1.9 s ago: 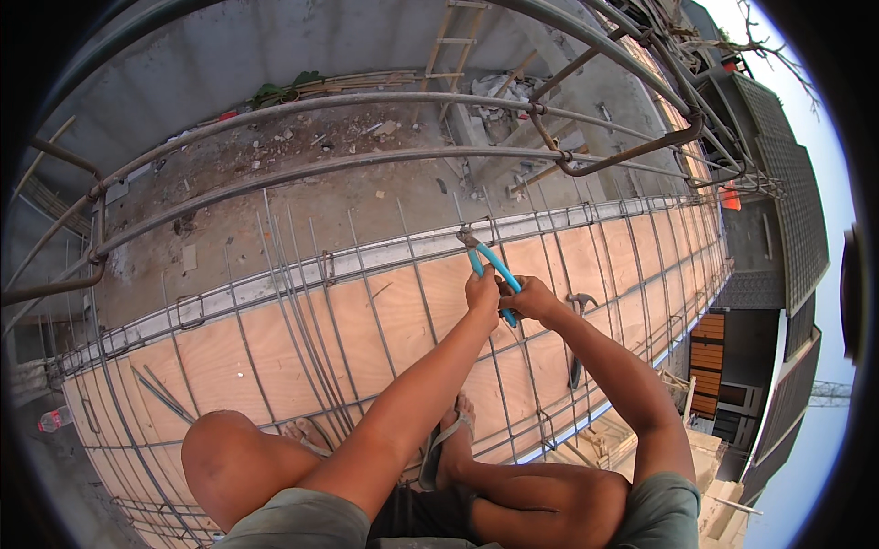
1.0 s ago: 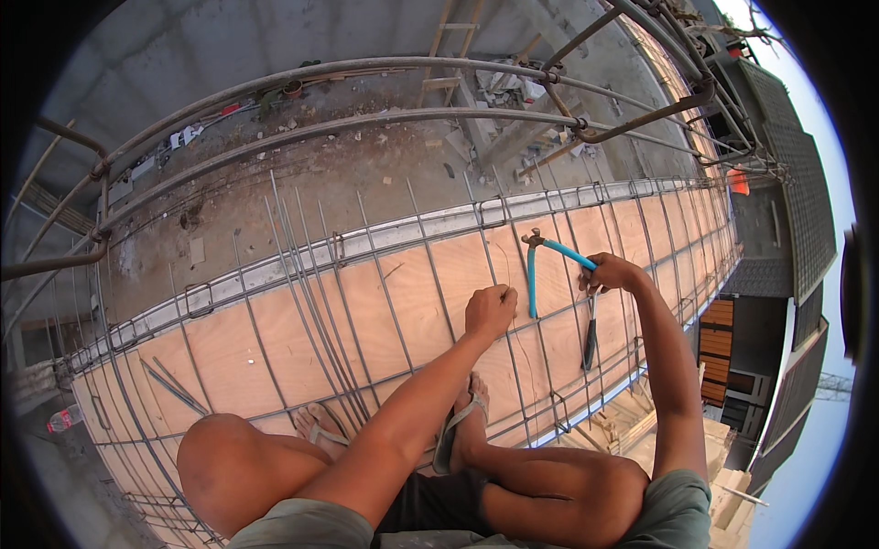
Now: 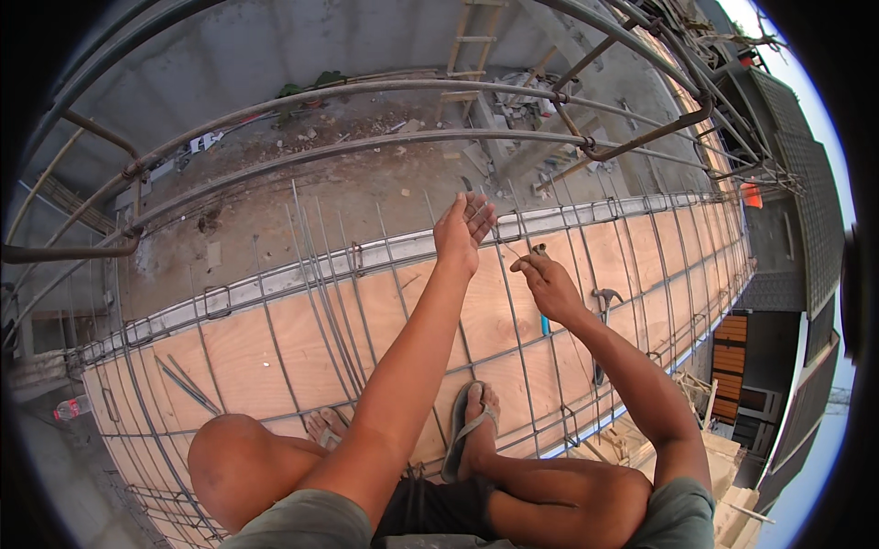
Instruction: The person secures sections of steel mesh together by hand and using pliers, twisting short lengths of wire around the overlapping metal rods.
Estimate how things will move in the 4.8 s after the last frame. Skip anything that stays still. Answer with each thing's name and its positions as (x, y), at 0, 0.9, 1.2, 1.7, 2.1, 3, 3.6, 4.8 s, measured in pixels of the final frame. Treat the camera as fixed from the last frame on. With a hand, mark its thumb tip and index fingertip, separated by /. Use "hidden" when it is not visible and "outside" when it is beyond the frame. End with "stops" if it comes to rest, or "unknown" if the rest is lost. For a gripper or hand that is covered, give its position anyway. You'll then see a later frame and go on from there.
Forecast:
thin tie wire: (514, 253) (518, 247) (468, 249) (438, 249) (424, 247) (405, 238) (389, 234) (389, 226)
left hand: (462, 193)/(473, 196) (391, 222)/(380, 224) (388, 215)/(393, 215) (388, 225)/(393, 214) (388, 224)/(393, 213) (389, 229)/(392, 214) (386, 220)/(392, 215) (396, 228)/(403, 224)
right hand: (524, 262)/(514, 266) (533, 253)/(524, 249) (484, 253)/(478, 251) (467, 257)/(459, 256) (446, 255)/(438, 253) (416, 250)/(417, 247) (411, 240)/(412, 243) (397, 228)/(407, 228)

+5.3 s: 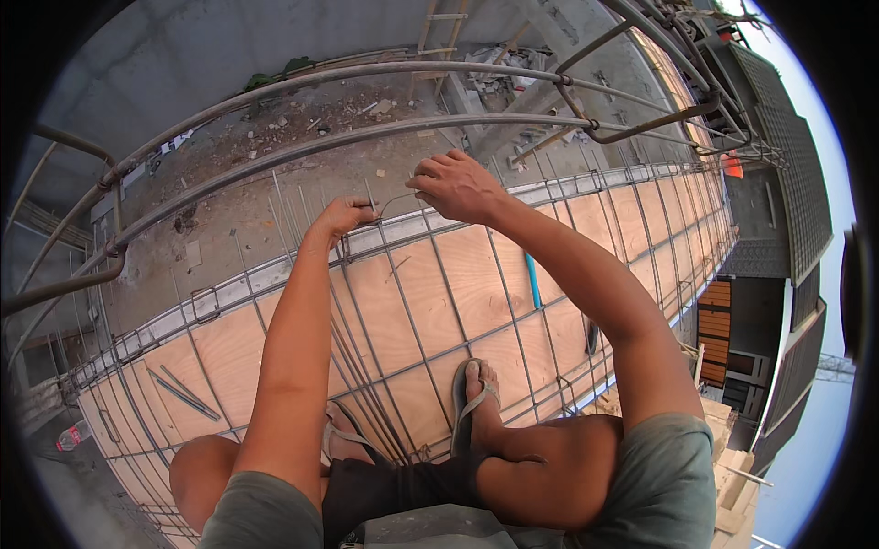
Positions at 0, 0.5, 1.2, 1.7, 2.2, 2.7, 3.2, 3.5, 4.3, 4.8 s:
blue-handled pliers: (533, 279) (533, 279) (557, 255) (541, 298) (312, 244) (312, 243) (311, 253) (301, 253) (334, 246) (301, 266)
thin tie wire: (396, 200) (397, 192) (407, 189) (415, 193) (401, 204) (399, 209) (397, 210) (397, 210) (480, 259) (488, 254)
left hand: (377, 214)/(380, 205) (370, 211)/(372, 205) (375, 209)/(375, 204) (382, 210)/(383, 202) (396, 209)/(394, 201) (396, 208)/(395, 202) (394, 208)/(393, 202) (391, 208)/(395, 203) (434, 221)/(402, 209) (605, 240)/(601, 224)
right hand: (421, 193)/(427, 189) (595, 296)/(600, 300) (529, 280)/(540, 260) (568, 288)/(566, 288) (458, 194)/(464, 190) (442, 193)/(439, 180) (432, 199)/(430, 185) (421, 185)/(425, 178) (454, 195)/(464, 184) (451, 220)/(455, 202)

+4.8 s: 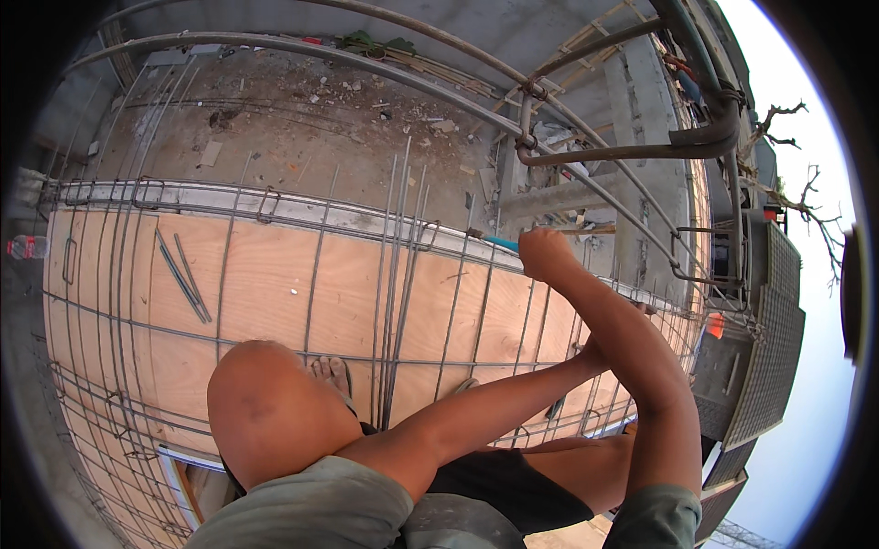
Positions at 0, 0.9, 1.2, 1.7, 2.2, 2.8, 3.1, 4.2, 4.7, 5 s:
blue-handled pliers: (501, 243) (507, 260) (512, 269) (510, 248) (512, 264) (506, 261) (494, 269) (494, 249) (524, 263) (547, 246)
thin tie wire: (539, 303) (562, 303) (546, 311) (590, 322) (567, 329) hidden hidden hidden hidden hidden
left hand: (628, 331)/(626, 320) (497, 229)/(504, 238) (496, 229)/(501, 240) (502, 223)/(508, 232) (492, 234)/(510, 245) (496, 230)/(509, 244) (482, 232)/(497, 243) (488, 227)/(505, 240) (521, 247)/(528, 252) (538, 232)/(547, 248)
right hand: (523, 265)/(533, 253) (548, 283)/(550, 271) (551, 305)/(548, 306) (537, 268)/(540, 248) (522, 285)/(527, 297) (517, 288)/(523, 270) (500, 285)/(497, 286) (519, 265)/(527, 262) (532, 292)/(545, 272) (548, 272)/(561, 257)

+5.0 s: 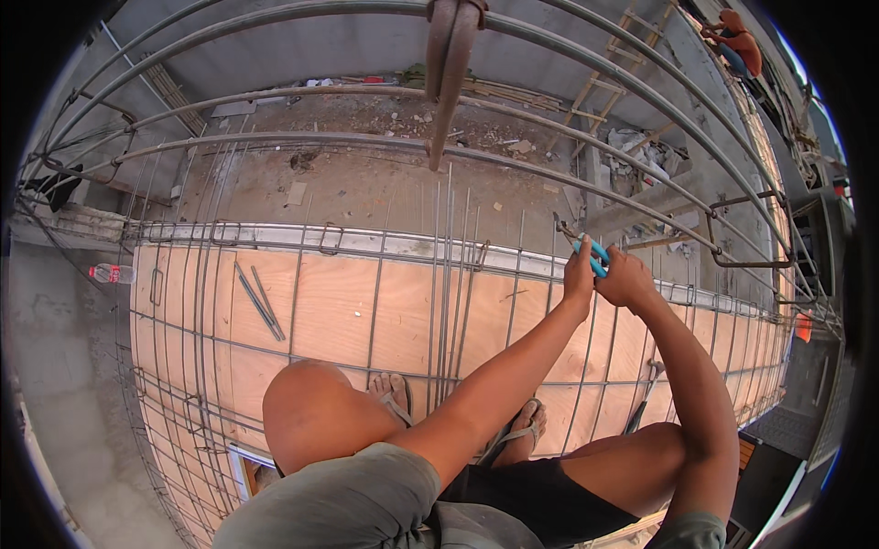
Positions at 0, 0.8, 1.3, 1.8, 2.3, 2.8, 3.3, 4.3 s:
blue-handled pliers: (586, 250) (534, 238) (534, 240) (570, 238) (582, 347) (597, 500) (443, 407) (412, 369)
left hand: (574, 235)/(588, 251) (516, 292)/(511, 286) (406, 311)/(405, 299) (293, 251)/(289, 214) (294, 252)/(288, 236) (289, 251)/(284, 236) (286, 249)/(278, 235) (292, 252)/(290, 222)
right hand: (590, 277)/(604, 259) (543, 261)/(550, 249) (543, 263)/(551, 248) (580, 265)/(587, 245) (593, 380)/(600, 367) (579, 533)/(601, 524) (444, 435)/(462, 424) (431, 433)/(445, 423)

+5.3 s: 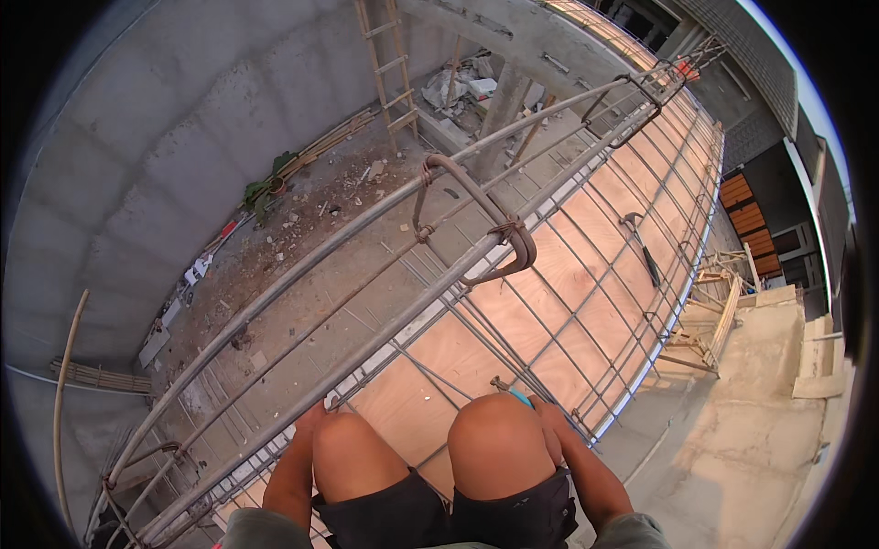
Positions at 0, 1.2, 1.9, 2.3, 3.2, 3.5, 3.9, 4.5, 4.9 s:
blue-handled pliers: (515, 394) (544, 465) (519, 467) (525, 479) (524, 456) (521, 452) (526, 454) (522, 446) (520, 444)
right hand: (518, 417)/(530, 403) (543, 494)/(556, 477) (511, 477)/(533, 463) (513, 484)/(530, 471) (517, 480)/(535, 463) (515, 478)/(532, 461) (520, 481)/(538, 466) (511, 474)/(529, 463) (511, 470)/(530, 459)

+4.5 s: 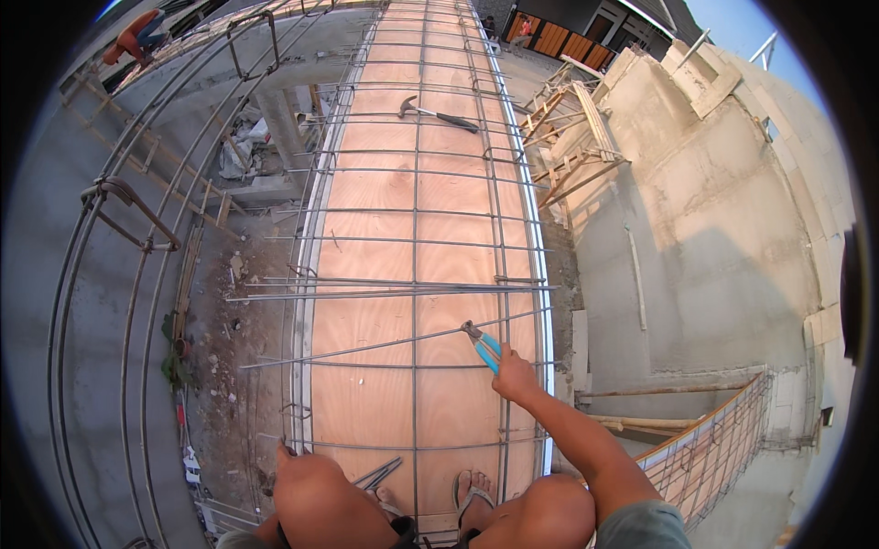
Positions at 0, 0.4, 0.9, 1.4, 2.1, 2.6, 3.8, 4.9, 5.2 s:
blue-handled pliers: (483, 344) (477, 345) (424, 416) (402, 454) (410, 454) stops
bundle of steel rods: (401, 288) (401, 288) (401, 288) (401, 288) (395, 311) (392, 396) (387, 422) stops
single steel rod: hidden hidden hidden hidden hidden (371, 387) (347, 366) (452, 326) (410, 319)
right hand: (500, 375)/(505, 352) (495, 371)/(499, 348) (455, 436)/(446, 410) (418, 441)/(420, 430) (407, 326)/(410, 312) (407, 408)/(401, 396) (331, 378)/(327, 369) (480, 330)/(479, 328) (439, 322)/(432, 318)

